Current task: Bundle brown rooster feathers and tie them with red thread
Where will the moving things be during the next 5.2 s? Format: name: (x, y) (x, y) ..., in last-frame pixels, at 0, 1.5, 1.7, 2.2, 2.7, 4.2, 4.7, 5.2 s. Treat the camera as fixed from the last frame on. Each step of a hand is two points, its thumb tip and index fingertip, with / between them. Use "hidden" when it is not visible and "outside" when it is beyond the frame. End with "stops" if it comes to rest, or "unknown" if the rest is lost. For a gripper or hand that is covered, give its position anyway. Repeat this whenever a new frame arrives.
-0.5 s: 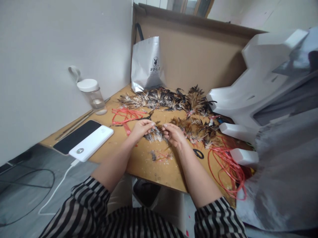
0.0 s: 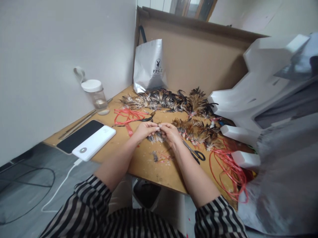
small bunch of brown rooster feathers: (158, 126) (155, 126) (156, 126) (160, 134) (160, 131) (154, 123) (156, 124) (156, 125)
left hand: (159, 128)/(159, 128) (155, 125)/(154, 124) (156, 125)/(155, 125) (161, 133)/(162, 134) (160, 131)/(160, 131) (155, 125)/(155, 125) stops
right hand: (159, 125)/(160, 126) (160, 131)/(161, 132) (165, 125)/(166, 129) (168, 124)/(170, 128) (161, 125)/(162, 128) (163, 125)/(165, 126) (158, 124)/(159, 125) (159, 124)/(159, 124)

